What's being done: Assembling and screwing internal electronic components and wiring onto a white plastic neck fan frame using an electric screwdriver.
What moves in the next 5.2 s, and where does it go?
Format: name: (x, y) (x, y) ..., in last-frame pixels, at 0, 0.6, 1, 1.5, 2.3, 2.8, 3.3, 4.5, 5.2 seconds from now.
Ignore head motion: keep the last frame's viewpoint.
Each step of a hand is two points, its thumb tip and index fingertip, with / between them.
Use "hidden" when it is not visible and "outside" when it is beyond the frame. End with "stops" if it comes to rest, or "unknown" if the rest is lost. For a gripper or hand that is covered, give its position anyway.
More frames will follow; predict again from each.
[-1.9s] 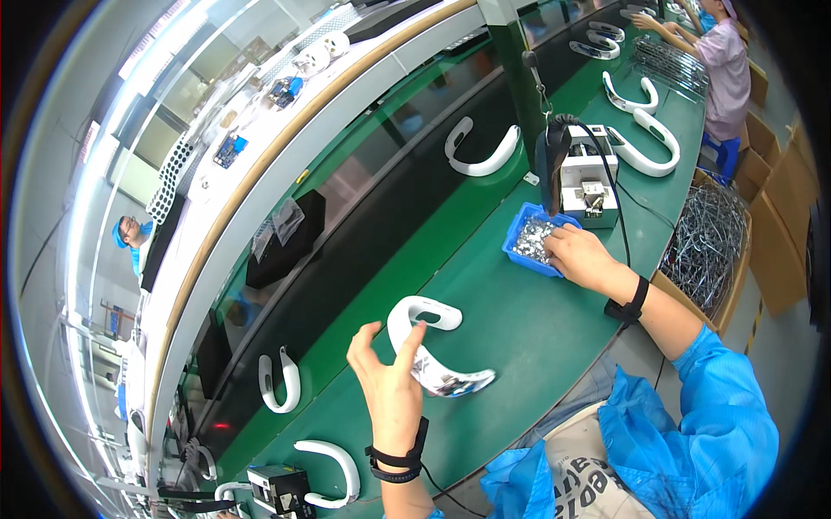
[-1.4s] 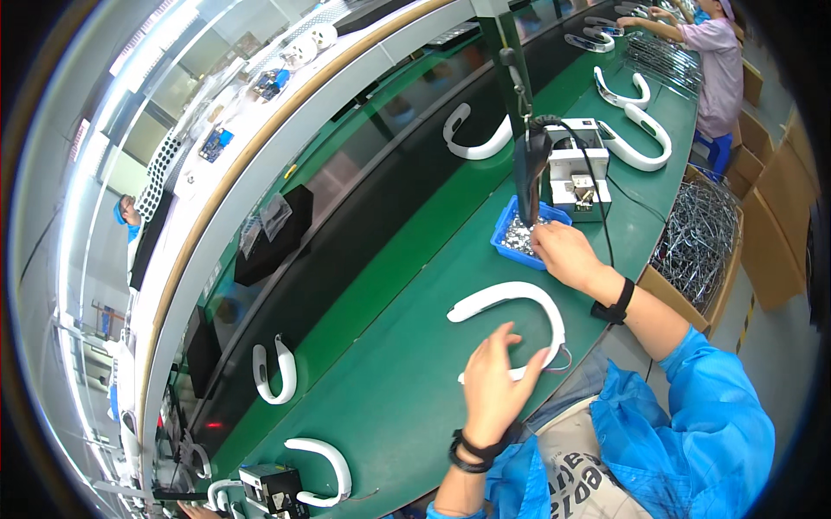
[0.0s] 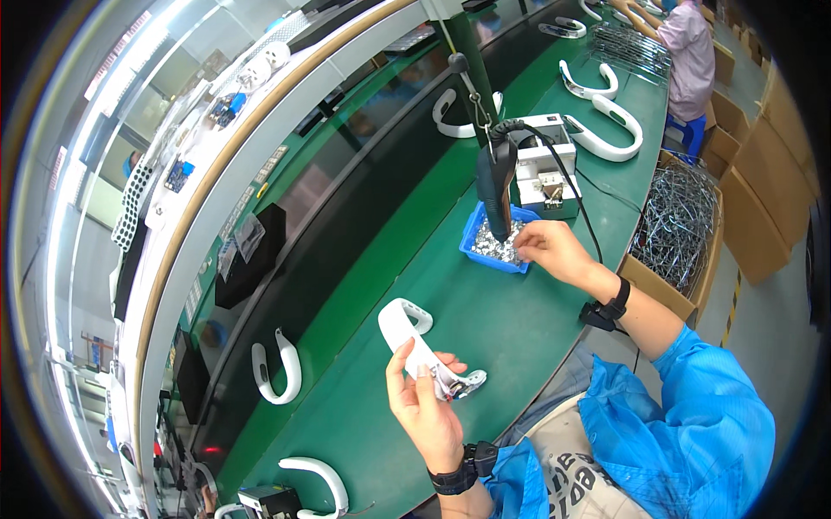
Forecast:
white neck fan frame: (415, 350) (426, 347) (424, 339) (423, 341) (428, 353) (446, 348) (439, 348) (474, 361) (487, 370)
black electric screwdriver: (495, 184) (495, 184) (495, 184) (495, 184) (495, 184) (511, 159) (563, 130) (457, 302) (431, 308)
left hand: (426, 365)/(407, 338) (456, 365)/(413, 333) (466, 360)/(417, 328) (442, 367)/(409, 334) (450, 366)/(418, 339) (464, 361)/(437, 334) (454, 362)/(425, 337) (462, 354)/(433, 331) (464, 345)/(458, 340)
right hand: (522, 254)/(519, 247) (479, 347)/(463, 342) (467, 356)/(454, 349) (472, 365)/(458, 358) (508, 366)/(489, 360) (494, 181)/(481, 154) (577, 122)/(535, 138) (520, 281)/(402, 325) (489, 318)/(394, 330)

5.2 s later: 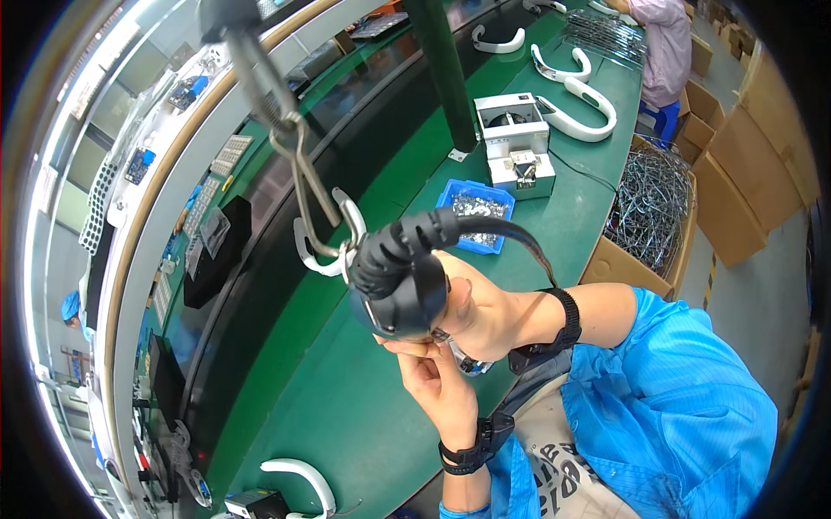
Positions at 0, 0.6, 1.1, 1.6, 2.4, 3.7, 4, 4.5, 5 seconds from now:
white neck fan frame: (465, 358) (425, 327) (427, 322) (433, 315) (416, 304) (427, 315) (428, 312) stops
black electric screwdriver: (400, 291) (537, 119) (530, 121) (555, 180) (531, 266) (517, 172) (463, 128) stops
left hand: (438, 334)/(432, 329) (449, 334)/(414, 310) (460, 343)/(412, 307) (460, 331)/(422, 297) (455, 342)/(419, 300) (441, 348)/(418, 295) (439, 336)/(416, 295) (474, 321)/(421, 288) (472, 323)/(423, 294)
right hand: (470, 300)/(361, 321) (566, 100)/(512, 119) (554, 101)/(511, 127) (634, 163)/(491, 215) (575, 250)/(446, 306) (523, 233)/(532, 183) (482, 352)/(478, 325) (501, 342)/(491, 337) (493, 335)/(484, 327)

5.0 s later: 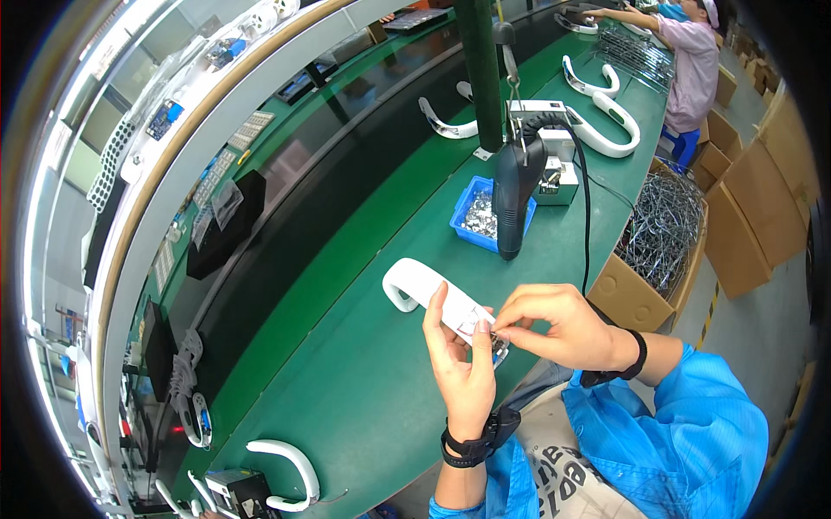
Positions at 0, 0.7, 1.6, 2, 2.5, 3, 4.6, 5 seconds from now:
white neck fan frame: (447, 301) (443, 302) (442, 309) (446, 308) (444, 299) (366, 275) (366, 212) (366, 212)
left hand: (486, 321)/(440, 287) (480, 334)/(437, 287) (465, 349)/(427, 293) (469, 345)/(432, 291) (466, 333)/(428, 286) (377, 295)/(386, 278) (387, 363)/(387, 344) (394, 360)/(395, 341)
right hand: (507, 335)/(499, 326) (505, 342)/(487, 337) (500, 352)/(492, 339) (496, 353)/(491, 337) (496, 349)/(489, 330) (529, 328)/(519, 310) (531, 374)/(524, 376) (457, 380)/(449, 380)

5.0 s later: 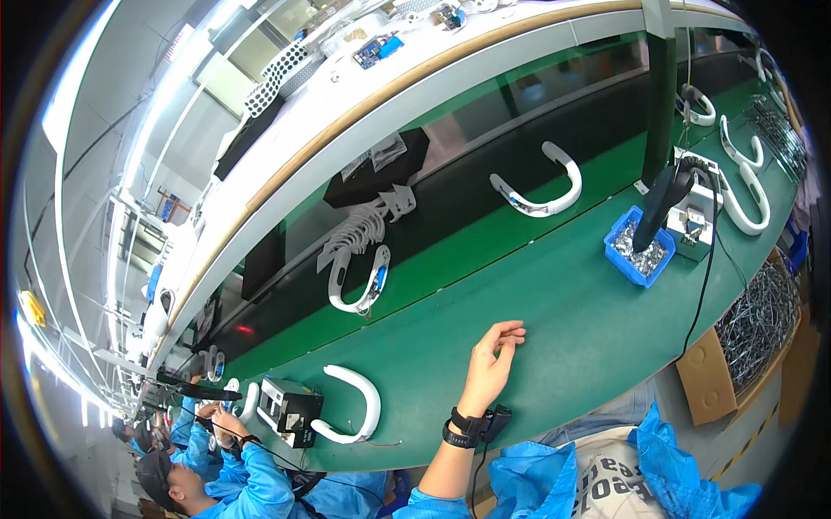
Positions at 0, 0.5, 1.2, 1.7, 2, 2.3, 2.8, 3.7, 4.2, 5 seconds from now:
white neck fan frame: (355, 305) (355, 305) (355, 305) (341, 308) (362, 297) (352, 311) (391, 412) (441, 383) (490, 377) (504, 410)
left hand: (513, 341)/(520, 324) (508, 344)/(515, 327) (377, 332)/(378, 321) (354, 324)/(353, 302) (383, 299)/(380, 287) (389, 301)/(388, 297) (438, 368)/(444, 340) (453, 355)/(453, 320) (481, 354)/(478, 318) (479, 369)/(470, 334)
right hand: (543, 386)/(535, 384) (474, 356)/(465, 352) (400, 316)/(388, 308) (373, 302)/(360, 289) (395, 294)/(391, 276) (540, 394)/(550, 384) (640, 457)/(637, 459) (504, 382)/(493, 351) (529, 388)/(513, 381) (615, 289)/(612, 280)

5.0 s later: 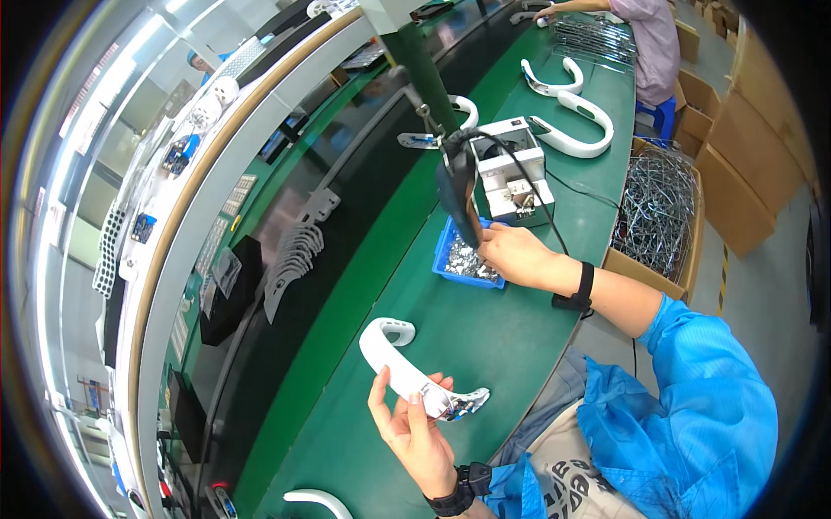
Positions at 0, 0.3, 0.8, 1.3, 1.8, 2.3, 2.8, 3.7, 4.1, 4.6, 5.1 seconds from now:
white neck fan frame: (404, 374) (409, 372) (413, 365) (408, 363) (405, 366) (403, 372) (400, 371) (410, 370) (406, 370) (416, 364) (420, 362)
black electric screwdriver: (458, 192) (458, 192) (458, 192) (458, 192) (458, 192) (458, 192) (458, 192) (439, 218) (529, 145) (526, 138) (515, 206)
left hand: (414, 391)/(387, 368) (417, 391)/(390, 361) (426, 386)/(393, 353) (423, 389)/(401, 350) (425, 388)/(393, 358) (419, 386)/(387, 362) (420, 389)/(385, 366) (411, 388)/(392, 364) (406, 390)/(385, 367) (413, 387)/(392, 364) (426, 375)/(406, 352)
right hand: (495, 259)/(488, 254) (493, 253)/(489, 250) (462, 376)/(460, 368) (450, 387)/(441, 379) (455, 389)/(432, 381) (466, 387)/(436, 387) (464, 394)/(436, 387) (428, 265)/(406, 218) (496, 160)/(492, 154) (546, 118)/(497, 151) (596, 148)/(470, 232)

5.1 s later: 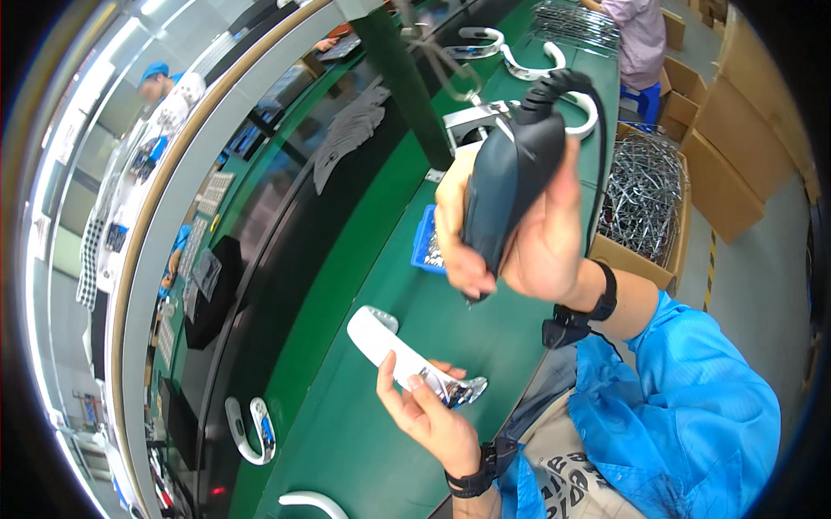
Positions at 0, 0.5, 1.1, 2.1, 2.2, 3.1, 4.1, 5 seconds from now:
white neck fan frame: (405, 363) (433, 391) (449, 392) (408, 358) (407, 356) (418, 348) (424, 368) (441, 380)
black electric screwdriver: (508, 192) (392, 354) (377, 369) (524, 135) (512, 131) (526, 229) (385, 357) (357, 404)
left hand: (413, 375)/(390, 352) (408, 382)/(392, 363) (412, 381)/(397, 366) (416, 373)/(395, 348) (415, 372)/(396, 347) (443, 360)/(406, 339) (440, 370)/(413, 350) (438, 374)/(404, 347)
right hand: (589, 128)/(452, 223) (498, 251)/(351, 385) (438, 343)/(381, 401) (570, 100)/(494, 138) (548, 99)/(487, 134) (622, 163)/(464, 272) (492, 291)/(366, 384) (421, 362)/(359, 406)

